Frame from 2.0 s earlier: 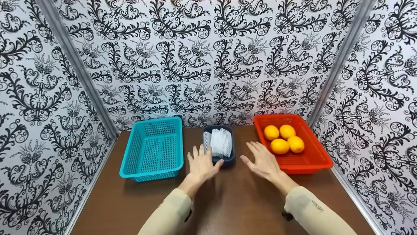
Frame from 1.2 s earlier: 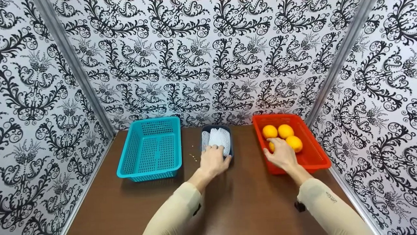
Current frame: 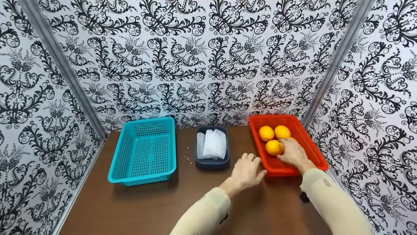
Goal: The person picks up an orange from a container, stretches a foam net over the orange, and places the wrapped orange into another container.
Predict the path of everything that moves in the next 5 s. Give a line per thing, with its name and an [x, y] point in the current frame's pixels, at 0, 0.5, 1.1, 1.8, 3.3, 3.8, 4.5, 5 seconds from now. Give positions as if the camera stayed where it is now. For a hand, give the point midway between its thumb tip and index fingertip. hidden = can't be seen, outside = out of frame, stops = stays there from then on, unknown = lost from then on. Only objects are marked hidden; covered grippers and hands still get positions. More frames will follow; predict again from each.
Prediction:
orange: [274, 148] [274, 147] [274, 148] [274, 149] [251, 144] [232, 151] [221, 164] [217, 175]
left hand: [263, 169] [272, 172] [274, 171] [273, 173] [239, 147] [229, 150] [222, 164] [220, 175]
right hand: [279, 149] [274, 149] [272, 150] [274, 151] [250, 145] [232, 153] [220, 167] [216, 177]

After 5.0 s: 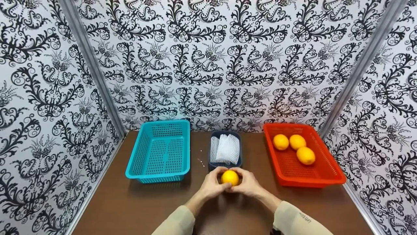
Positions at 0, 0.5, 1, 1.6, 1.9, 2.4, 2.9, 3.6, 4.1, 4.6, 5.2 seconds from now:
left hand: [232, 180] [230, 185] [230, 182] [227, 161] [228, 155] [226, 151] [226, 151] [225, 147] [223, 142] [220, 142] [222, 149]
right hand: [228, 181] [229, 186] [227, 186] [226, 187] [227, 187] [227, 187] [228, 186] [228, 186] [229, 184] [240, 164] [243, 149]

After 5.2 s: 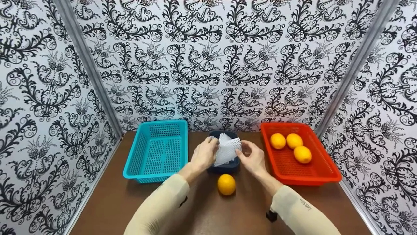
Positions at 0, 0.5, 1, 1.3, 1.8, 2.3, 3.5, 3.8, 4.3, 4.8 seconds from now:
white foam net: [227, 151] [223, 159] [223, 161] [223, 163] [223, 164] [226, 161] [228, 175] [227, 177] [228, 180] [228, 182]
left hand: [219, 148] [216, 152] [212, 150] [213, 156] [226, 159] [223, 155] [222, 169] [221, 172] [219, 175] [219, 178]
right hand: [240, 148] [233, 156] [234, 157] [235, 156] [230, 156] [231, 155] [235, 166] [235, 169] [237, 174] [236, 176]

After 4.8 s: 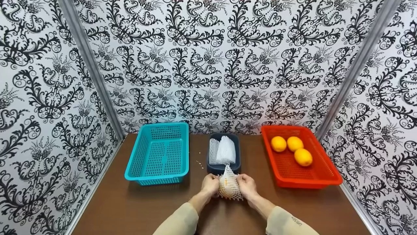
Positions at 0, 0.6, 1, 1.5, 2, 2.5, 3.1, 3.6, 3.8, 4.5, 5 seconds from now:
orange: [228, 187] [228, 186] [228, 185] [227, 181] [226, 181] [226, 179] [223, 178] [223, 177] [224, 175] [229, 171] [229, 170]
white foam net: [229, 185] [229, 185] [228, 184] [228, 180] [226, 180] [225, 179] [223, 179] [223, 178] [223, 177] [228, 174] [229, 172]
left hand: [220, 180] [219, 182] [219, 180] [219, 177] [217, 178] [219, 178] [219, 177] [219, 177] [220, 178] [219, 168] [227, 169]
right hand: [237, 179] [238, 182] [238, 180] [237, 175] [236, 174] [236, 175] [234, 175] [228, 175] [225, 177] [231, 171] [232, 169]

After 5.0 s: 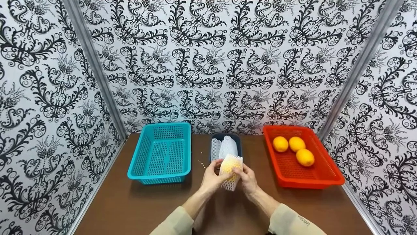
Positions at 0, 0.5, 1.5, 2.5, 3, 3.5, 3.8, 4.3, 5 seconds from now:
orange: [231, 169] [231, 169] [225, 170] [196, 152] [178, 140] [165, 140] [162, 143] [163, 149] [159, 145]
white foam net: [231, 172] [231, 171] [225, 173] [198, 152] [180, 139] [168, 140] [165, 143] [167, 149] [162, 144]
left hand: [229, 169] [230, 169] [228, 173] [198, 155] [179, 144] [166, 144] [163, 147] [164, 152] [160, 147]
right hand: [234, 168] [233, 168] [228, 168] [207, 173] [189, 180] [183, 179] stops

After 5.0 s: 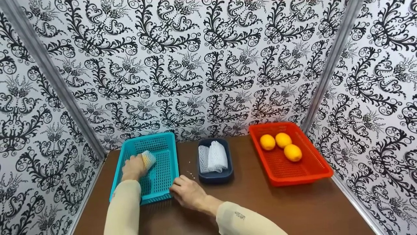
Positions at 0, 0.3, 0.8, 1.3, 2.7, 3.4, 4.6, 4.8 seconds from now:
left hand: [144, 163] [143, 162] [158, 160] [176, 163] [239, 181] [271, 179] [281, 181] [282, 181]
right hand: [173, 194] [174, 194] [194, 179] [222, 167] [283, 154] [295, 151] [291, 153] [291, 155]

